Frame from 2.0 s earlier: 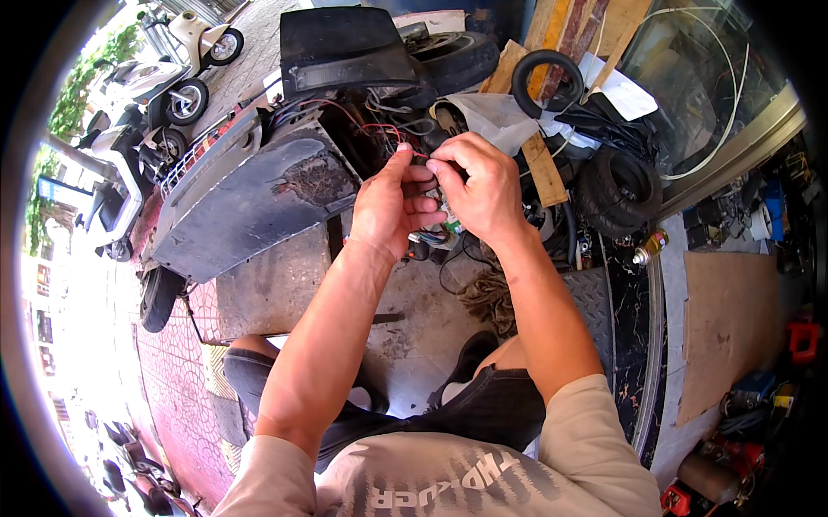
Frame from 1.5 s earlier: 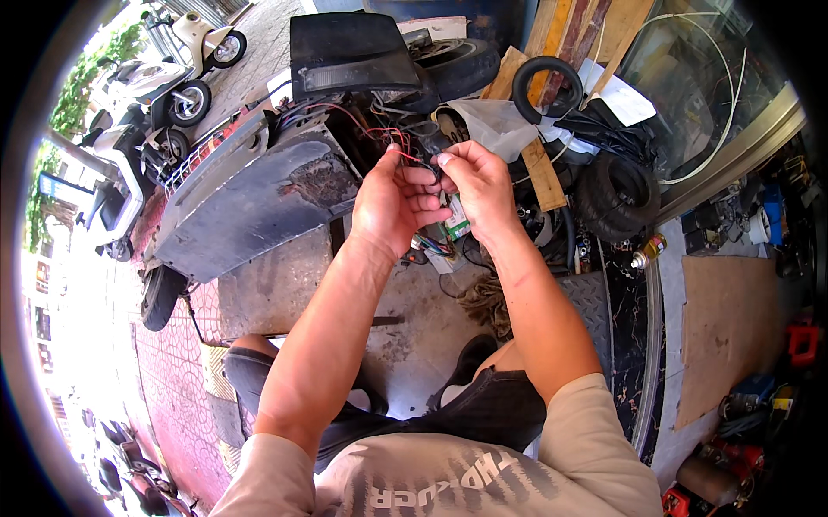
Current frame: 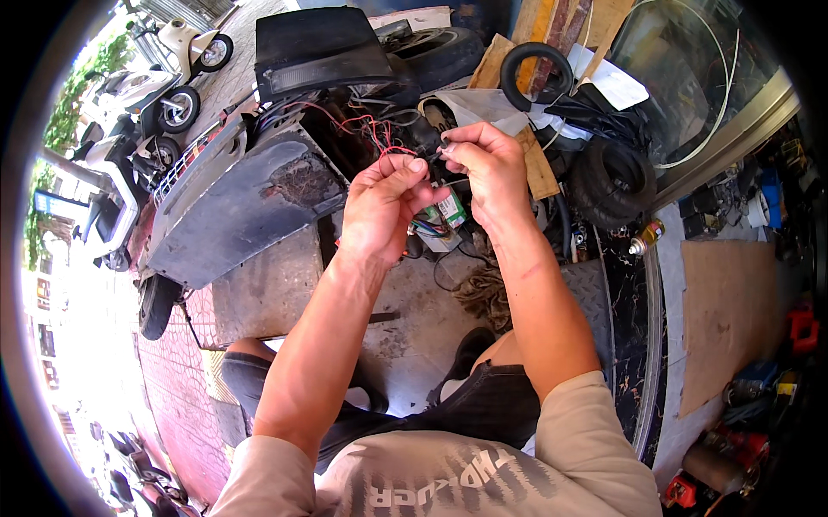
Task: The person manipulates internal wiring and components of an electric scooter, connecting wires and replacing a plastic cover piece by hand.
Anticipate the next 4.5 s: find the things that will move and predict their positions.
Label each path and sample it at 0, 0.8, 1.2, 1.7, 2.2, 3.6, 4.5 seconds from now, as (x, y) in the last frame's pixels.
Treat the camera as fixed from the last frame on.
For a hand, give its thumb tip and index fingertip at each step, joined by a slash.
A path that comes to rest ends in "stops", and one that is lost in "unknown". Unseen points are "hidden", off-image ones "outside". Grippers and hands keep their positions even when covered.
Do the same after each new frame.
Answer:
thin red wire: (404, 150) (412, 142) (400, 144) (401, 141) (384, 203) (417, 191) (400, 191)
left hand: (417, 160)/(420, 165) (412, 161)/(422, 167) (417, 169)/(422, 174) (409, 168)/(416, 174) (367, 191)/(374, 197) (391, 183)/(407, 170) (397, 160)/(404, 166)
right hand: (448, 145)/(445, 137) (464, 137)/(461, 132) (453, 139)/(449, 135) (458, 127)/(458, 121) (581, 115)/(584, 110) (463, 173)/(461, 186) (420, 200)/(425, 199)

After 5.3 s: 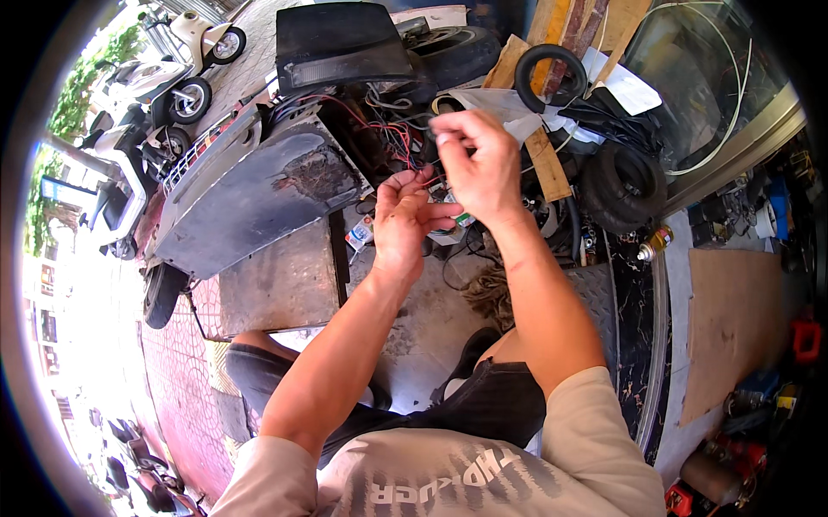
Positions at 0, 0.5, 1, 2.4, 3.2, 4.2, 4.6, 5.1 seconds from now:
thin red wire: (427, 181) (382, 137) (414, 155) (420, 134) (399, 168) (435, 165) (420, 185) (420, 182)
thick black cable: hidden hidden hidden hidden hidden (271, 117) (247, 127) (213, 112)
left hand: (419, 193)/(416, 178) (433, 207)/(429, 180) (446, 213)/(442, 197) (394, 153)/(387, 122) (320, 229)/(348, 218) (252, 131)/(250, 122) (226, 156)/(220, 145) (164, 137)/(156, 146)
right hand: (444, 138)/(439, 127) (357, 137)/(352, 112) (414, 97)/(385, 96) (434, 117)/(414, 107) (417, 130)/(434, 138) (431, 110)/(422, 114) (415, 123)/(407, 121) (419, 122)/(411, 120)

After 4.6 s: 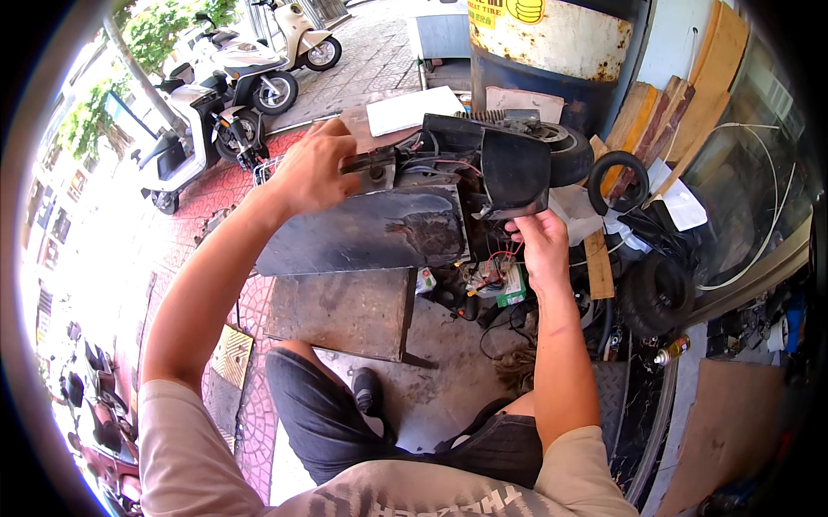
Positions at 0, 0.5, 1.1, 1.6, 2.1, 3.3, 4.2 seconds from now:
thin red wire: (506, 264) (507, 262) (523, 271) (556, 285) hidden hidden (518, 240)
thick black cable: (371, 159) (350, 132) (349, 107) (356, 101) (330, 129) (321, 122) (376, 140)
left hand: (343, 177)/(340, 164) (292, 133)/(280, 136) (291, 106)/(293, 120) (290, 97)/(294, 110) (251, 100)/(271, 91) (248, 90)/(262, 86) (352, 117)/(360, 114)
right hand: (517, 210)/(510, 205) (522, 210)/(514, 206) (556, 209)/(547, 211) (556, 225)/(561, 222) (501, 204)/(503, 202) (489, 212)/(494, 222) (548, 223)/(547, 228)

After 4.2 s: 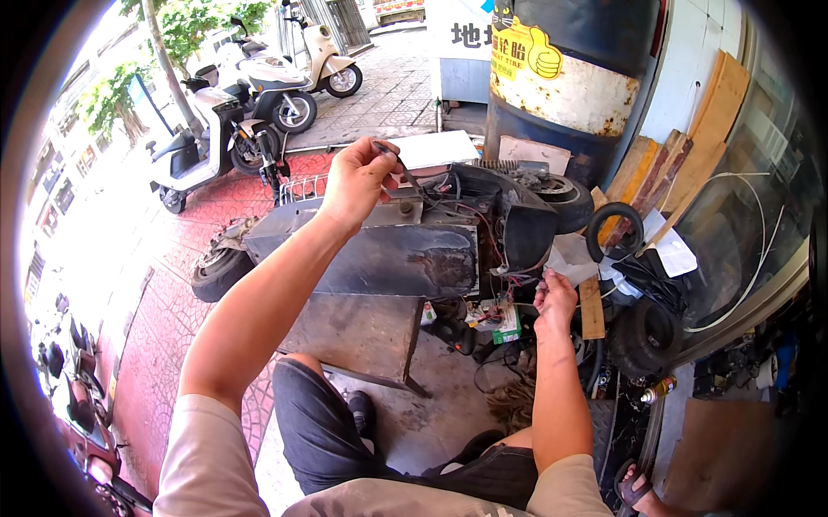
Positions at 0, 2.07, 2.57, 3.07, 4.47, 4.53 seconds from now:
thick black cable: (409, 178) (430, 193) (435, 191) stops
thin dark cable with connector: hidden (535, 269) (523, 275) (516, 271) (525, 275) (538, 269)
left hand: (390, 155)/(397, 153) (427, 202)/(424, 189) (428, 204)/(424, 193) (428, 204)/(426, 194) (424, 207)/(423, 203) (427, 207)/(425, 202)
right hand: (548, 267)/(547, 272) (546, 269)/(548, 271) (516, 266)/(522, 252) (512, 255)/(514, 251) (514, 265)/(512, 256) (531, 265)/(528, 261)

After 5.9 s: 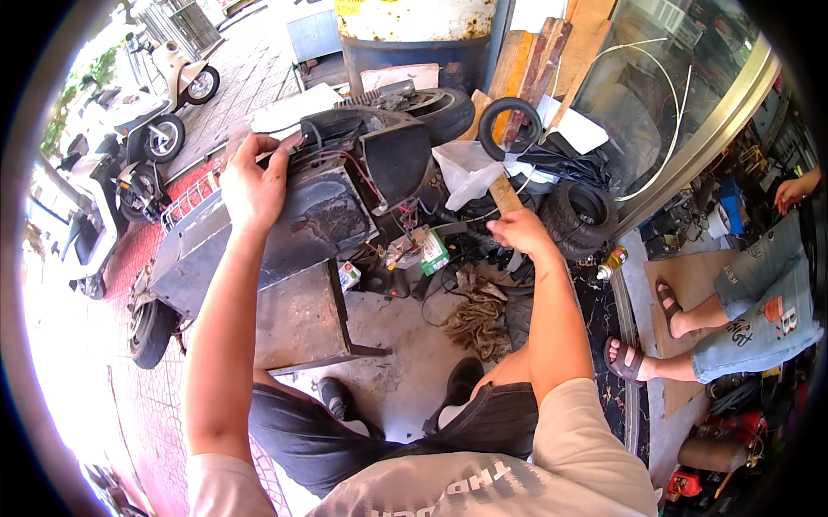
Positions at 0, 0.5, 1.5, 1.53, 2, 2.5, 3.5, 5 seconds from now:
thin red wire: (402, 213) (402, 208) (421, 194) (421, 195) (434, 164) (424, 161) (440, 220) (452, 198)
black lead with yellow connector: hidden hidden (392, 221) (392, 221) (406, 216) (348, 285) hidden (410, 250)
left hand: (277, 150)/(271, 148) (280, 150)/(273, 148) (398, 238)/(396, 209) (398, 237)/(397, 209) (404, 227)/(412, 227) (339, 297)/(352, 313) (394, 208)/(404, 202) (376, 173)/(399, 174)
right hand: (490, 224)/(493, 230) (395, 246)/(402, 222) (413, 221)/(411, 196) (414, 223)/(411, 200) (436, 183)/(432, 178) (426, 163)/(425, 167) (423, 295)/(414, 292) (444, 257)/(436, 254)

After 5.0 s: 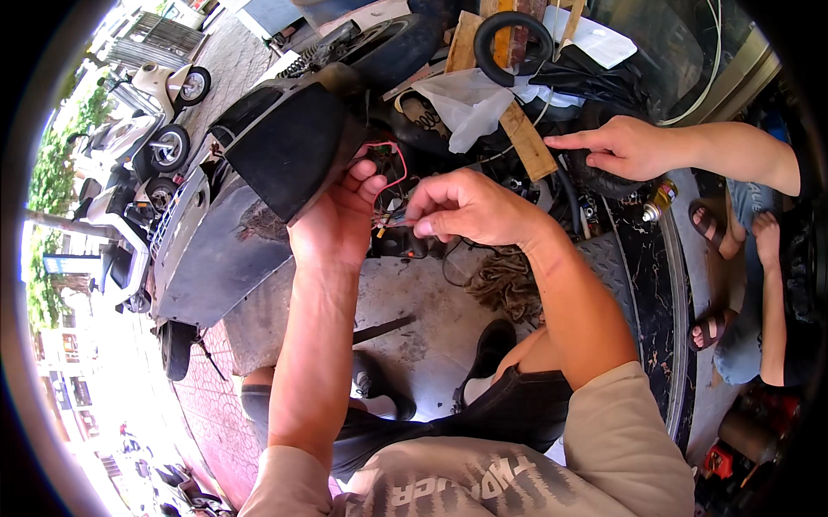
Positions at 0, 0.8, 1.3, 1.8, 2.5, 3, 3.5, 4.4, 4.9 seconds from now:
thin red wire: (399, 162) (421, 245) hidden hidden hidden hidden hidden hidden hidden
black lead with yellow connector: (380, 229) (394, 201) (335, 232) (331, 237) stops
left hand: (309, 150)/(342, 141) (349, 175)/(362, 164) (360, 221)/(379, 215) (314, 239)/(320, 226) (310, 235)/(315, 218) (312, 235)/(317, 223) (322, 228)/(326, 218) (413, 304)/(414, 306) (404, 306)/(398, 293)
right hand: (424, 231)/(416, 227) (403, 201)/(402, 201) (363, 207)/(364, 206) (322, 184)/(328, 183) (313, 192)/(304, 178) (321, 193)/(307, 182) (316, 184)/(306, 174) (365, 224)/(370, 201) (402, 290)/(399, 284)

